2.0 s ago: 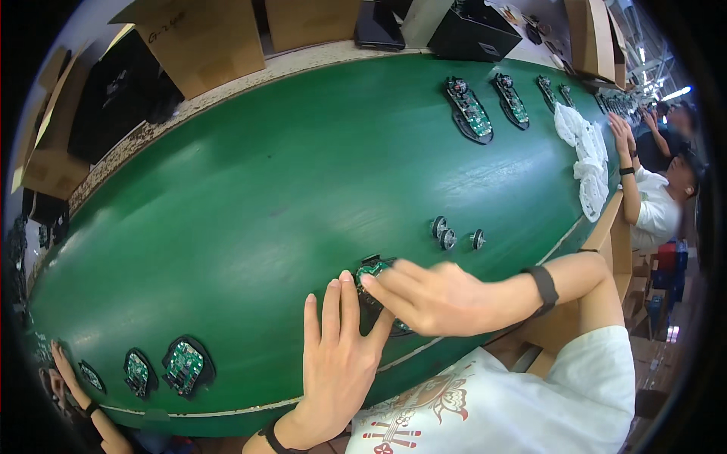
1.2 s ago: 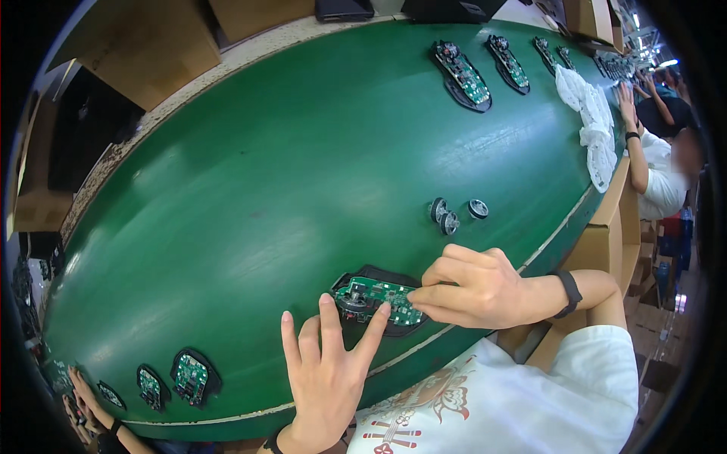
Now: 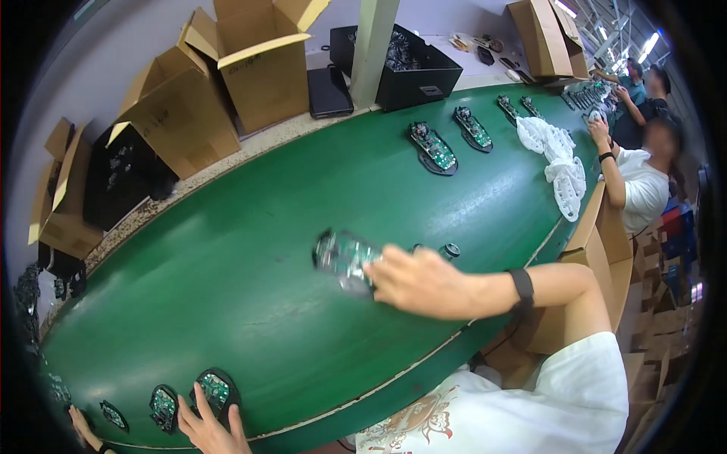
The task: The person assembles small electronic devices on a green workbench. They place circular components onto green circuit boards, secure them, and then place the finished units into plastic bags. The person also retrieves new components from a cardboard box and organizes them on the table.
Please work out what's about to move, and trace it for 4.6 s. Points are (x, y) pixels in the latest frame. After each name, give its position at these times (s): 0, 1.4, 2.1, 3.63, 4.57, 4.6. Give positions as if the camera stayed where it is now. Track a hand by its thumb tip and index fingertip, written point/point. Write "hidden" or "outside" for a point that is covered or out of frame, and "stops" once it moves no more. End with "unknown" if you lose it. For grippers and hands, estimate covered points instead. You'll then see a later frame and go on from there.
mouse base with green circuit board: (350, 261) (390, 171) stops
mouse base with green circuit board: (215, 394) (339, 345) (349, 338) (348, 328) (339, 335) (339, 336)
round scroll wheel: (451, 250) (363, 288) (353, 315) (337, 320) (325, 337) (326, 337)
left hand: (234, 408)/(197, 384) (334, 379)/(340, 344) (338, 373)/(351, 338) (344, 362)/(356, 332) (324, 374)/(345, 346) (324, 374)/(346, 346)
right hand: (387, 289)/(388, 278) (381, 298)/(352, 275) (369, 319)/(347, 306) (372, 329)/(350, 318) (377, 346)/(371, 339) (376, 346)/(371, 339)

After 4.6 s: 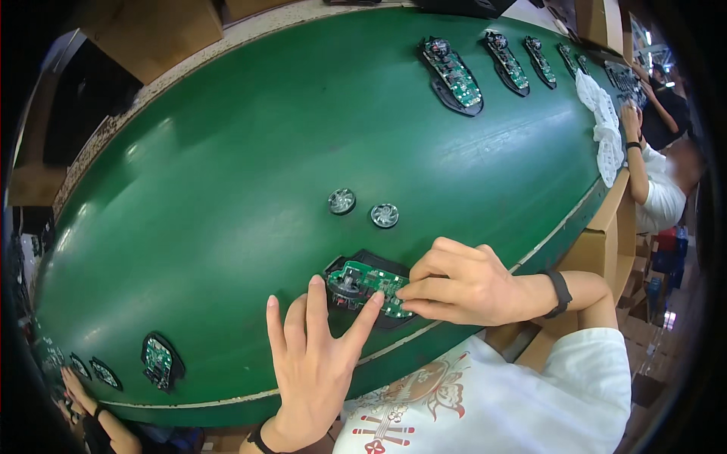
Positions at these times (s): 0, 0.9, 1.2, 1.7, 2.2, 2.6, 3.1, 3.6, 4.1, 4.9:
mouse base with green circuit board: (370, 288) (320, 289) (294, 129) (357, 86) stops
mouse base with green circuit board: (161, 361) (161, 361) (163, 350) (228, 297) (313, 295) (320, 291) (319, 290) (322, 290) (317, 289) (318, 279)
round scroll wheel: (342, 201) (342, 201) (348, 200) (359, 198) (334, 236) (308, 257) (305, 266) (286, 282) (287, 275) hidden
left hand: (338, 330)/(372, 297) (207, 364)/(166, 327) (198, 362)/(162, 339) (264, 337)/(261, 302) (303, 332)/(319, 302) (309, 326)/(326, 295) (312, 325)/(327, 291) (311, 318)/(330, 287) (318, 314)/(333, 284) (318, 310)/(332, 283)
right hand: (413, 302)/(409, 293) (382, 308)/(351, 292) (322, 181)/(312, 147) (369, 208)/(364, 168) (350, 242)/(343, 222) (338, 254)/(317, 240) (334, 267)/(320, 247) (308, 281)/(303, 256) (313, 274)/(306, 254) (349, 275)/(310, 251)

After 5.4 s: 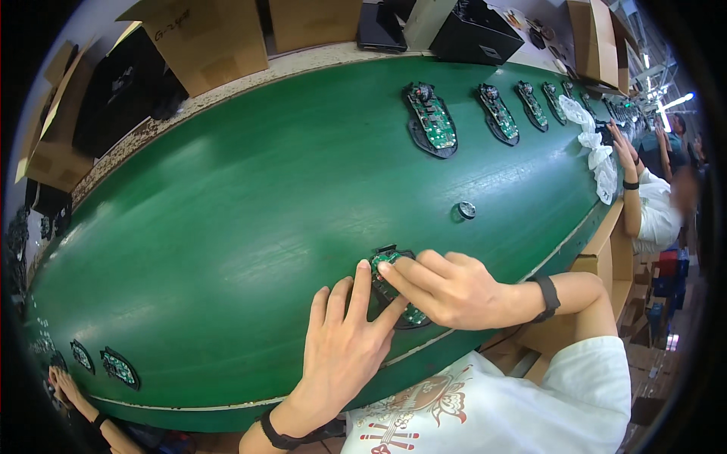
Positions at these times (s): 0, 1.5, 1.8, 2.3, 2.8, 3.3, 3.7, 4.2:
mouse base with green circuit board: (399, 288) (391, 288) (391, 284) (394, 286) (365, 213) (355, 123) stops
mouse base with green circuit board: (120, 368) (120, 368) (120, 368) (120, 368) (120, 368) (133, 355) (231, 309) (332, 292)
round scroll wheel: (466, 210) (466, 210) (466, 210) (466, 210) (466, 210) (473, 205) (478, 201) (416, 253)
left hand: (379, 330)/(402, 296) (359, 336)/(388, 301) (364, 331)/(395, 294) (379, 320)/(405, 281) (203, 323)/(165, 294) (160, 358)/(133, 347) (267, 340)/(238, 300) (325, 333)/(330, 291)
right hand: (416, 287)/(389, 262) (425, 316)/(422, 304) (422, 313)/(417, 301) (428, 309)/(420, 293) (403, 252)/(392, 216) (438, 184)/(430, 153) (473, 219)/(471, 190) (422, 272)/(412, 239)

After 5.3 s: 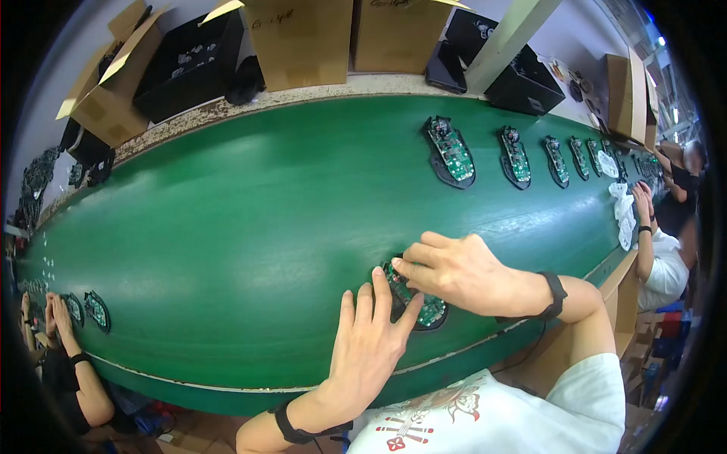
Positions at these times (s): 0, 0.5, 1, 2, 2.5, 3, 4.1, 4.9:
mouse base with green circuit board: (416, 295) (412, 287) (411, 293) (407, 290) (385, 200) (442, 141) stops
left hand: (393, 330)/(417, 292) (395, 324)/(415, 293) (385, 336)/(413, 300) (379, 336)/(407, 299) (339, 285)/(335, 243) (326, 279)/(308, 231) (231, 305)/(242, 298) (226, 312)/(232, 312)
right hand: (419, 280)/(400, 261) (431, 290)/(410, 263) (442, 302)/(436, 282) (430, 337)/(422, 310) (406, 247)/(402, 214) (399, 271)/(396, 232) (491, 384)/(493, 393) outside

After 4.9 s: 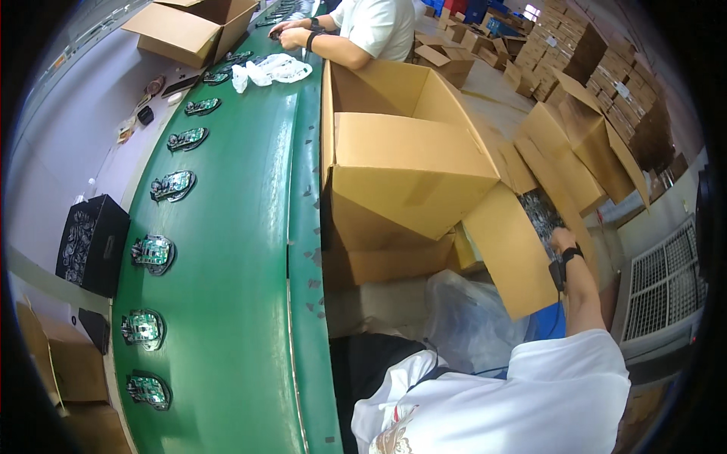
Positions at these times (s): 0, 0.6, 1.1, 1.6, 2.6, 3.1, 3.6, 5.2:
clear plastic bag of dark parts: hidden hidden hidden hidden hidden hidden (538, 173) (190, 381)
clear plastic bag of dark parts: hidden hidden hidden hidden hidden hidden (554, 202) (234, 402)
clear plastic bag of dark parts: hidden hidden hidden hidden hidden hidden (566, 227) (281, 423)
right hand: (551, 242)/(555, 243) (528, 246)/(531, 230) (526, 214)/(527, 196) (521, 197)/(520, 178) (529, 233)/(523, 221) (533, 234)/(526, 223) (549, 191)/(533, 166) (199, 376)/(174, 381)

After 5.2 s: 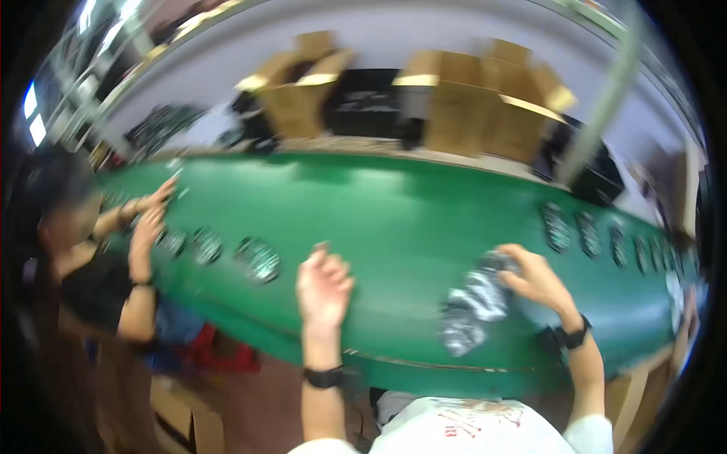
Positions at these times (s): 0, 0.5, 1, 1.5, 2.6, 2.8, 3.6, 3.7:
clear plastic bag of dark parts: (495, 270) (491, 222) (457, 268) (452, 275) (472, 260) (473, 266) (469, 257) (473, 254)
clear plastic bag of dark parts: (479, 300) (505, 300) stops
clear plastic bag of dark parts: (460, 330) (487, 333) stops
left hand: (320, 253)/(325, 245) (441, 273)/(431, 215) (453, 260)/(455, 239) (433, 264)/(441, 257) (441, 298)/(446, 253) (447, 302)/(455, 257) (449, 257)/(449, 250) (447, 255)/(450, 250)
right hand: (501, 279)/(493, 255) (499, 215)/(490, 194) (460, 282)/(465, 223) (466, 273)/(468, 270) (485, 244)/(489, 227) (476, 276)/(484, 252) (487, 261)/(485, 253) (494, 253)/(489, 246)

